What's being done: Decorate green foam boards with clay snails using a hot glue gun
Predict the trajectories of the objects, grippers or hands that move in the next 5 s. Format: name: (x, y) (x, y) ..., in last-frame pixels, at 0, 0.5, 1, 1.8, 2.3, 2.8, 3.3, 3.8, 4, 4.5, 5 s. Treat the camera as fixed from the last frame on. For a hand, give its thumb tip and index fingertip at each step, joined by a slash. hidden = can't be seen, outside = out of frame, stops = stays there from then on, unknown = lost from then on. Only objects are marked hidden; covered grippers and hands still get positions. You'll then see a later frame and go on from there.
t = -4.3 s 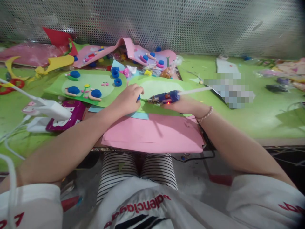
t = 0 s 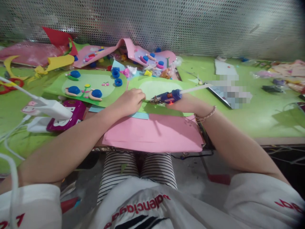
blue hot glue gun: (169, 97) (167, 99) (168, 97) (169, 96) (174, 96) (186, 90) (187, 75) (189, 74) (188, 74) (188, 75) (183, 84)
blue clay snail shell: hidden hidden hidden hidden hidden hidden hidden hidden hidden (135, 99) (136, 87)
left hand: (139, 100)/(144, 101) (139, 100)/(142, 100) (139, 100)/(141, 101) (139, 100)/(141, 101) (139, 100)/(143, 101) (141, 101)/(147, 105) (149, 107)/(152, 107) (148, 106)/(151, 105) (152, 115)/(155, 109) (135, 102)/(132, 100) (134, 77)/(141, 89)
right hand: (168, 106)/(171, 105) (166, 110)/(162, 108) (168, 106)/(170, 105) (170, 106)/(168, 105) (176, 108)/(174, 106) (180, 102)/(179, 98) (175, 86)/(179, 86) (176, 85)/(180, 85) (176, 85)/(180, 86) (176, 85)/(180, 87) (168, 96)/(171, 97)

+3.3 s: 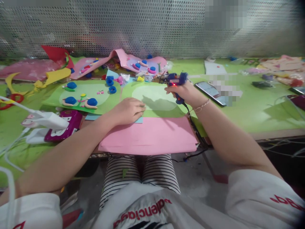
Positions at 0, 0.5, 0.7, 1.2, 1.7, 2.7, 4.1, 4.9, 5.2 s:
blue hot glue gun: (175, 79) (176, 79) (176, 78) (176, 79) (171, 88) (164, 93) stops
blue clay snail shell: hidden hidden hidden (129, 105) (128, 94) (133, 99) stops
left hand: (143, 111)/(146, 111) (142, 111)/(145, 109) (145, 119)/(149, 113) (129, 108)/(127, 106) (126, 85)/(133, 96) (133, 93)/(132, 98) stops
right hand: (165, 90)/(169, 89) (166, 89)/(170, 88) (166, 89)/(170, 89) (166, 89)/(170, 90) (159, 100)/(162, 100) (155, 103)/(159, 105) (157, 105)/(163, 106) stops

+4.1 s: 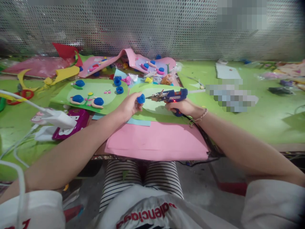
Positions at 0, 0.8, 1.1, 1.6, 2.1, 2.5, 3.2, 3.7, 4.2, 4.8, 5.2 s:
blue hot glue gun: (174, 95) (173, 96) (174, 97) (174, 97) (175, 96) (176, 96) (179, 95) (178, 94) (178, 93) (177, 93) (183, 86)
blue clay snail shell: (141, 99) (140, 99) (140, 98) (141, 98) (142, 99) (142, 99) (143, 99) (143, 99) (144, 99) (143, 99) (140, 93)
left hand: (141, 93)/(141, 99) (140, 93)/(140, 97) (140, 93)/(141, 97) (141, 93)/(141, 97) (144, 92)/(142, 98) (145, 92)/(142, 98) (146, 91)/(142, 98) (146, 91)/(142, 99) (145, 91)/(143, 98) (143, 91)/(142, 97) (141, 89)/(139, 89)
right hand: (166, 107)/(172, 109) (168, 109)/(173, 110) (168, 108)/(173, 110) (168, 109)/(172, 111) (168, 109)/(172, 110) (168, 108)/(172, 109) (169, 106)/(173, 107) (169, 106)/(173, 106) (170, 105)/(172, 105) (169, 105)/(172, 105) (172, 98)/(175, 98)

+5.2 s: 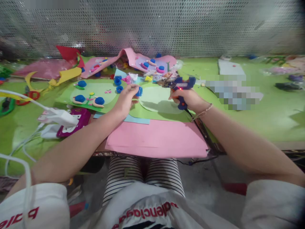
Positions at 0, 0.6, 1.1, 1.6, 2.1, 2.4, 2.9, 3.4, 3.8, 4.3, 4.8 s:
blue hot glue gun: (182, 83) (196, 70) (196, 71) (191, 73) (192, 73) (192, 73) (191, 74) (188, 75) (188, 76) (187, 77) (186, 75)
blue clay snail shell: (139, 92) (140, 83) (146, 84) (144, 86) stops
blue clay snail shell: (120, 89) (120, 89) (120, 89) (120, 89) (120, 89) (120, 89) (120, 89) (124, 87) (128, 85) (132, 88) (135, 91)
left hand: (139, 87)/(138, 88) (139, 88)/(139, 79) (146, 87)/(148, 83) (144, 88)/(145, 84) (144, 88)/(147, 85) (137, 91)/(146, 86) (133, 94)/(146, 86) (122, 90)/(119, 89) (128, 90)/(129, 84) (132, 95)/(135, 87) (83, 103)/(81, 110)
right hand: (170, 95)/(173, 96) (184, 77)/(186, 79) (182, 78)/(184, 80) (179, 80)/(181, 82) (179, 80)/(180, 82) (179, 81)/(181, 82) (180, 82)/(181, 83) (178, 82)/(180, 83) (177, 84)/(178, 85) stops

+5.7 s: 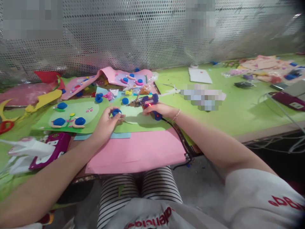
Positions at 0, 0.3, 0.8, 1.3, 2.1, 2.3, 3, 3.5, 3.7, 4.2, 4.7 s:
blue hot glue gun: (149, 100) (147, 103) (147, 104) (147, 105) stops
left hand: (121, 113)/(118, 110) (122, 115)/(119, 110) (124, 118)/(119, 111) (126, 119)/(120, 113) (125, 119)/(120, 113) (125, 120)/(119, 113) (124, 119)/(119, 112) (121, 115)/(118, 112) stops
right hand: (144, 112)/(144, 112) (143, 114)/(145, 115) (141, 115)/(145, 117) (142, 115)/(146, 117) (142, 116)/(146, 118) (142, 116)/(146, 118) (144, 117)/(148, 118) stops

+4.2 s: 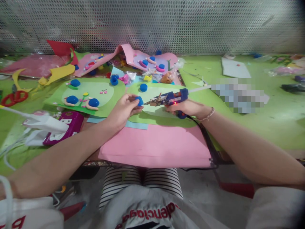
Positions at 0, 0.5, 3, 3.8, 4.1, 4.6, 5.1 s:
blue hot glue gun: (174, 97) (175, 97) hidden hidden hidden (176, 91) (184, 89)
blue clay snail shell: (140, 101) (140, 101) (140, 102) (139, 101) (139, 100) (137, 94) (138, 91)
left hand: (138, 100)/(137, 98) (140, 101)/(138, 98) (139, 101)/(141, 98) (137, 100)/(139, 96) (137, 99)/(139, 95) (136, 95)/(135, 90) (138, 90)/(135, 86)

